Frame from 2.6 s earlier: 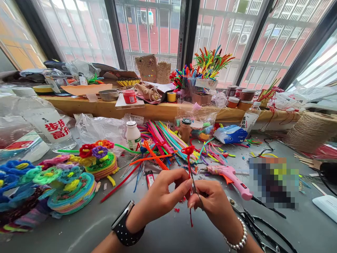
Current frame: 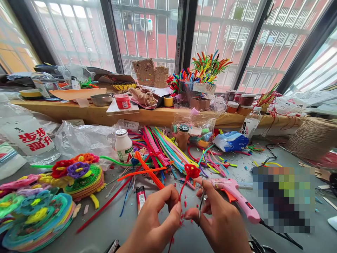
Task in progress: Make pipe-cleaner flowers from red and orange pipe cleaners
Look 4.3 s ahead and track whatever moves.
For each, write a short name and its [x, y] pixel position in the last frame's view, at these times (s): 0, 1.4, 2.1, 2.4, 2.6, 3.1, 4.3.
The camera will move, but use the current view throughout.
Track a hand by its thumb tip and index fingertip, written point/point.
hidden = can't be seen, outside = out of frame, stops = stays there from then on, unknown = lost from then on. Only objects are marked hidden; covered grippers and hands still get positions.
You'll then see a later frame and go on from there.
red pipe-cleaner flower: [185, 184] [185, 187] [173, 170] [171, 172] [169, 173] [164, 178] [162, 180]
small silver scissors: [201, 202] [199, 198] [207, 194] [199, 197] [199, 199] [198, 198] [190, 199]
left hand: [183, 202]/[177, 218] [185, 205]/[178, 220] [179, 186]/[180, 192] [180, 187]/[180, 185] [175, 185]/[177, 185] [163, 177]/[161, 173] [161, 173]/[159, 171]
right hand: [193, 211]/[195, 187] [195, 200]/[205, 204] [209, 198]/[197, 222] [184, 202]/[183, 214] [181, 208]/[184, 220] [182, 209]/[182, 218] [177, 210]/[178, 233]

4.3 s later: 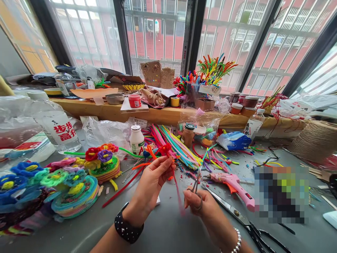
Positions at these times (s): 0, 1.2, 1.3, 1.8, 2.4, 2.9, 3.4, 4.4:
red pipe-cleaner flower: [173, 167] [175, 173] stops
small silver scissors: [196, 184] [193, 205] [191, 205] [186, 211] [181, 212] [188, 202] [180, 206] [181, 206]
left hand: [172, 161]/[171, 160] [174, 163]/[173, 162] [174, 163]/[173, 164] [177, 164]/[176, 168] [179, 166]/[177, 169] [174, 162]/[174, 164] [180, 167]/[178, 170] [176, 165]/[173, 164]
right hand: [186, 191]/[186, 210] [195, 231]/[193, 236] [191, 233]/[196, 237] [195, 246]/[183, 238] [185, 242]/[187, 244] [186, 217]/[187, 236] [190, 244]/[176, 244] [185, 226]/[182, 249]

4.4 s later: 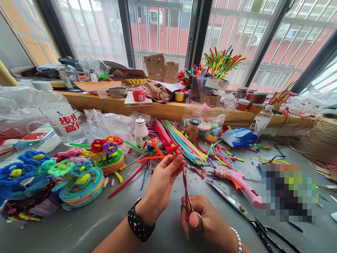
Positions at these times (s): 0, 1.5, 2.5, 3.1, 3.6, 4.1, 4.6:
red pipe-cleaner flower: [182, 167] [180, 166] [183, 156] [174, 147] [176, 147] [174, 147] [163, 139]
small silver scissors: [187, 199] [186, 197] [209, 182] [191, 191] [188, 201] stops
left hand: [182, 158]/[179, 158] [179, 156]/[176, 157] [190, 164]/[193, 163] [181, 156]/[181, 155] [182, 157]/[182, 157] [181, 156]/[182, 155] [170, 150]/[171, 148]
right hand: [194, 218]/[188, 240] [182, 213]/[186, 240] [194, 186]/[189, 197] [199, 206]/[177, 226] [187, 224]/[184, 239] [179, 222]/[193, 240] [179, 212]/[190, 215]

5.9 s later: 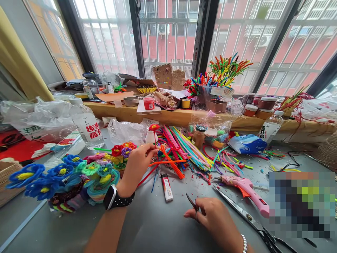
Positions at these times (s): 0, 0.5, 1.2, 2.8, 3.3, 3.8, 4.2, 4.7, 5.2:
red pipe-cleaner flower: [155, 138] [142, 133] [143, 152] [148, 157] stops
small silver scissors: [194, 205] [194, 204] [192, 207] [188, 212] stops
teal pipe-cleaner pot with pastel flowers: [100, 180] [100, 180] [100, 180] [101, 180] [104, 183] [109, 188] [142, 174] [164, 167] [130, 179]
left hand: [155, 149]/[156, 151] [143, 143]/[143, 141] [138, 162]/[141, 167] [120, 184]/[71, 178] [124, 187]/[82, 175] [129, 202]/[82, 183] [156, 190]/[119, 165] [174, 179]/[144, 157] [143, 194]/[126, 180]
right hand: [186, 212]/[195, 217] [186, 211]/[196, 218] [187, 215]/[195, 220] [185, 218]/[192, 222] stops

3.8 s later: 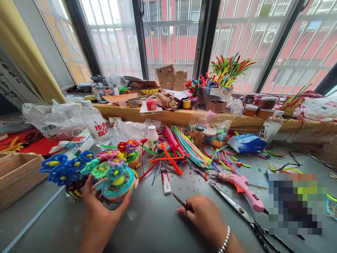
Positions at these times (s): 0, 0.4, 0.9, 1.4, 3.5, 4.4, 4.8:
small silver scissors: [183, 204] [185, 203] [184, 203] [185, 204] [184, 205] [185, 204] [193, 193]
teal pipe-cleaner pot with pastel flowers: [115, 179] [142, 167] [162, 161] [132, 171] [91, 178] stops
striped pipe-cleaner pot with red, orange and purple flowers: [130, 153] [130, 153] [130, 153] [130, 153] [130, 153] [125, 156] [124, 157]
left hand: [131, 191]/[93, 173] [154, 181]/[123, 159] [171, 172]/[144, 153] [143, 185]/[129, 173] [117, 187]/[103, 177] unknown
right hand: [181, 208]/[187, 214] [182, 208]/[188, 213] [185, 206]/[189, 212] [183, 206]/[189, 214] [182, 211]/[190, 218] [183, 208]/[190, 215] [193, 196]/[193, 204]

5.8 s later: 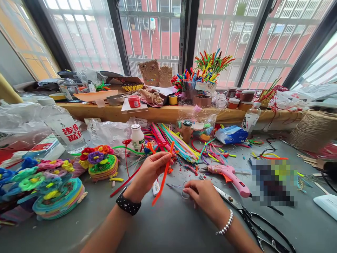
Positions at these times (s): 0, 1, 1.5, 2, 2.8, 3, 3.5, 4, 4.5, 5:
small silver scissors: [181, 191] [179, 199] stops
single orange pipe cleaner: [165, 172] [191, 170] [188, 173] [187, 175] [185, 172] [184, 172] [181, 167] [163, 154] [151, 152] [152, 151]
bunch of orange pipe cleaners: [152, 148] [152, 148] [152, 148] [152, 148] [152, 148] [152, 148] [152, 148] [152, 148] [160, 161] [156, 162]
left hand: [172, 157]/[173, 157] [183, 176]/[182, 181] [182, 169]/[182, 175] [183, 173]/[182, 163] [181, 167]/[179, 170] [181, 168]/[179, 170] [184, 167]/[182, 165] [168, 153]/[171, 158] [155, 153]/[150, 159] [153, 152]/[152, 156]
right hand: [184, 190]/[183, 194] [206, 162]/[204, 166] [205, 162]/[201, 162] [191, 172]/[190, 175] [190, 177]/[184, 165] [189, 177]/[182, 168] [187, 175]/[180, 178] [186, 176]/[184, 190] [183, 179]/[184, 205] [181, 181]/[183, 207]

